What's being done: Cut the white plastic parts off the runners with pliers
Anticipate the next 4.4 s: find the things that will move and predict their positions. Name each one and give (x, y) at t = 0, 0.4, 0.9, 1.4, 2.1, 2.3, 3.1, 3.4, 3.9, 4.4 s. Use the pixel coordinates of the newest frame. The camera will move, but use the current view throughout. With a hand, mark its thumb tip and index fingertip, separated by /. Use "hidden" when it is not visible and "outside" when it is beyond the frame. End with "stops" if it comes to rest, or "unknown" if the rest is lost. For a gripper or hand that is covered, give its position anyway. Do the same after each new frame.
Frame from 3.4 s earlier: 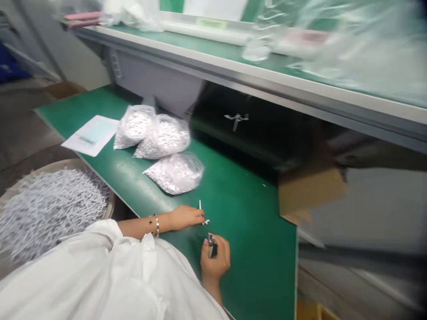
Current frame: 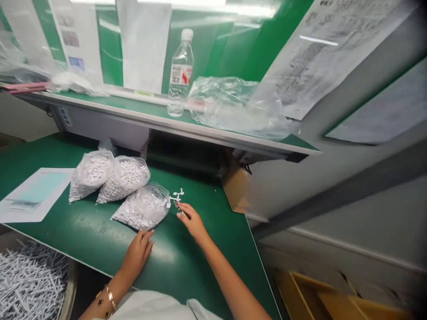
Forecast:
small black cutting pliers: (184, 212) (192, 253) (188, 267) (181, 252) (180, 254) (178, 252) (181, 256) stops
white plastic runner: (177, 197) (188, 235) (176, 231) (177, 233) (180, 238) (180, 235) (180, 237) (187, 232) stops
left hand: (153, 240)/(156, 231) (172, 243)/(177, 237) (164, 229)/(165, 229) (167, 237)/(168, 236) (168, 240)/(170, 239) (170, 243)/(171, 240) stops
right hand: (178, 211)/(175, 204) (185, 252)/(182, 243) (184, 269)/(181, 260) (179, 252)/(179, 245) (179, 254)/(179, 247) (180, 254)/(178, 248) (182, 257)/(179, 251) (183, 256)/(180, 253) (180, 256)/(179, 249) (181, 256)/(179, 249)

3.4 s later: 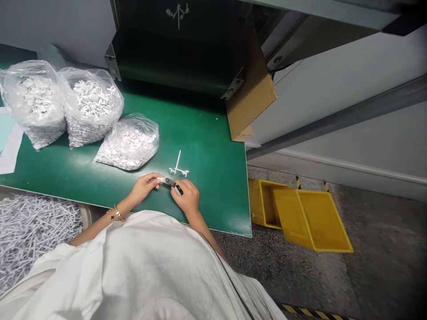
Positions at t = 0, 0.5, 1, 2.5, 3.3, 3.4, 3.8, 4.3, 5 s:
small black cutting pliers: (174, 185) (171, 186) (172, 186) (178, 186) (171, 196) (173, 197) (171, 200) (170, 193) (174, 182)
white plastic runner: (177, 167) (177, 167) (177, 167) (177, 167) (177, 167) (177, 167) (179, 164) (174, 169) (165, 169)
left hand: (161, 180)/(163, 178) (160, 180)/(163, 177) (160, 181)/(163, 177) (157, 176)/(160, 174) (135, 145)/(135, 142) (160, 162)/(161, 158) (180, 178)/(185, 174) (170, 175)/(171, 172) (167, 173)/(164, 173)
right hand: (175, 186)/(172, 184) (172, 187)/(170, 181) (172, 187)/(171, 181) (176, 187)/(173, 185) (171, 195)/(168, 192) (173, 196)/(169, 193) (170, 197)/(169, 193) (171, 192)/(169, 188) (175, 183)/(174, 178)

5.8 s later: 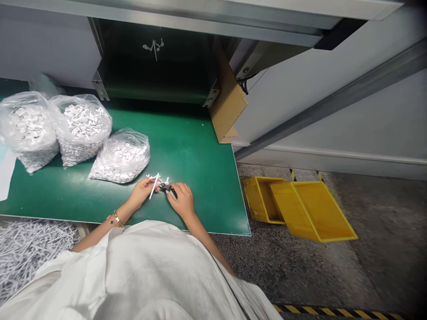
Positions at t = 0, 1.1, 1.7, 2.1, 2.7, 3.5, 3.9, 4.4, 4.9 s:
white plastic runner: (156, 182) (159, 182) (168, 172) (168, 172) (165, 168) (166, 181) (166, 184) (169, 191) (168, 192)
left hand: (160, 184)/(159, 183) (160, 185)/(160, 184) (149, 181)/(151, 180) (127, 157)/(127, 149) (163, 180)/(161, 180) (156, 180)/(155, 178) (155, 180)/(154, 179) (160, 185)/(160, 183) (160, 185)/(160, 183)

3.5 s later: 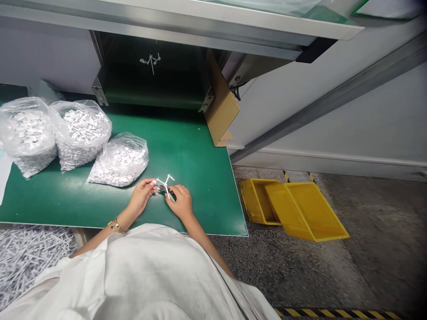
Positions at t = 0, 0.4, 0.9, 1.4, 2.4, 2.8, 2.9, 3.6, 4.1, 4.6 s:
small black cutting pliers: (169, 192) (169, 192) (171, 193) (170, 193) (168, 192) (168, 193) (168, 192) (167, 192) (178, 190) (176, 193)
white plastic runner: (165, 184) (165, 187) (168, 194) (167, 194) (166, 201) (166, 201) (166, 201) (166, 201) (166, 203) (113, 215)
left hand: (155, 183)/(154, 181) (154, 183)/(153, 181) (159, 188)/(159, 186) (159, 188)/(159, 185) (138, 170)/(139, 168) (98, 144)/(98, 142) (109, 149)/(110, 148) (101, 150)/(104, 144) (161, 208)/(173, 203) (107, 218)/(109, 210)
right hand: (169, 194)/(167, 190) (168, 193)/(167, 189) (169, 193)/(166, 189) (168, 193)/(165, 188) (171, 193)/(169, 190) (170, 193)/(168, 190) (170, 193)/(167, 190) (170, 193)/(168, 190) (174, 192)/(176, 187) (170, 196)/(174, 190)

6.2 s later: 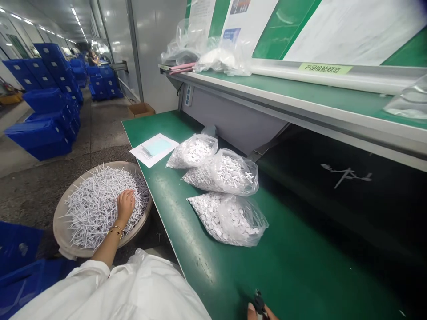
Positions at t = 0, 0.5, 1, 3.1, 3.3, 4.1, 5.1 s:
small black cutting pliers: (264, 317) outside (253, 296) hidden hidden outside outside
white plastic runner: (346, 175) (346, 175) (346, 175) hidden (297, 248) (276, 302) (292, 301)
left hand: (134, 198)/(136, 193) (170, 188)/(170, 185) (212, 257)/(224, 262) (212, 243)/(220, 252) (212, 242)/(219, 250) (245, 287)/(240, 286) (262, 281)/(251, 288)

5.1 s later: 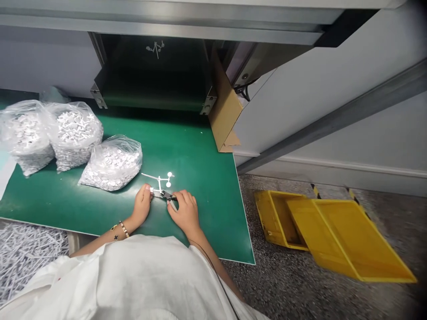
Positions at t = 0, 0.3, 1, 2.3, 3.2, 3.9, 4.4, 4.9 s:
white plastic runner: (159, 180) (167, 183) (168, 184) (167, 188) (165, 186) stops

